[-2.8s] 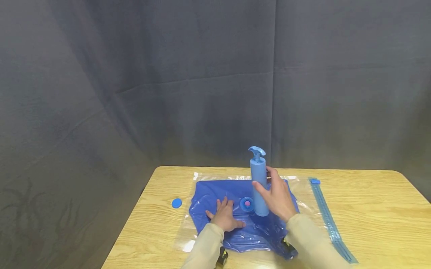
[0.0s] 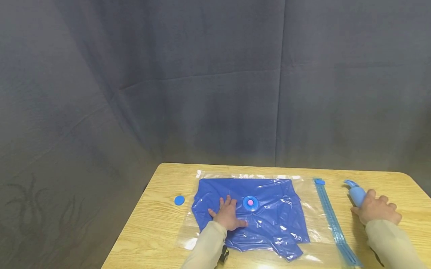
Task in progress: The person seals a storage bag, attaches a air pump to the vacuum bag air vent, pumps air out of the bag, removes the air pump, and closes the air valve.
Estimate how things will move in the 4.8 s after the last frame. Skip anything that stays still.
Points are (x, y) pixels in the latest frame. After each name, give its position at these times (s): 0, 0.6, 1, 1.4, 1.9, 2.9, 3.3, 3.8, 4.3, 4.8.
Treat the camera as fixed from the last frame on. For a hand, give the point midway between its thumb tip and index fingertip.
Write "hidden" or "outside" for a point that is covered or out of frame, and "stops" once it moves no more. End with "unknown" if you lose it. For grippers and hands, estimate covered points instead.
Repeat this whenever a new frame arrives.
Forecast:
right hand: (354, 199) (351, 195) (324, 180) (284, 189) (275, 199) stops

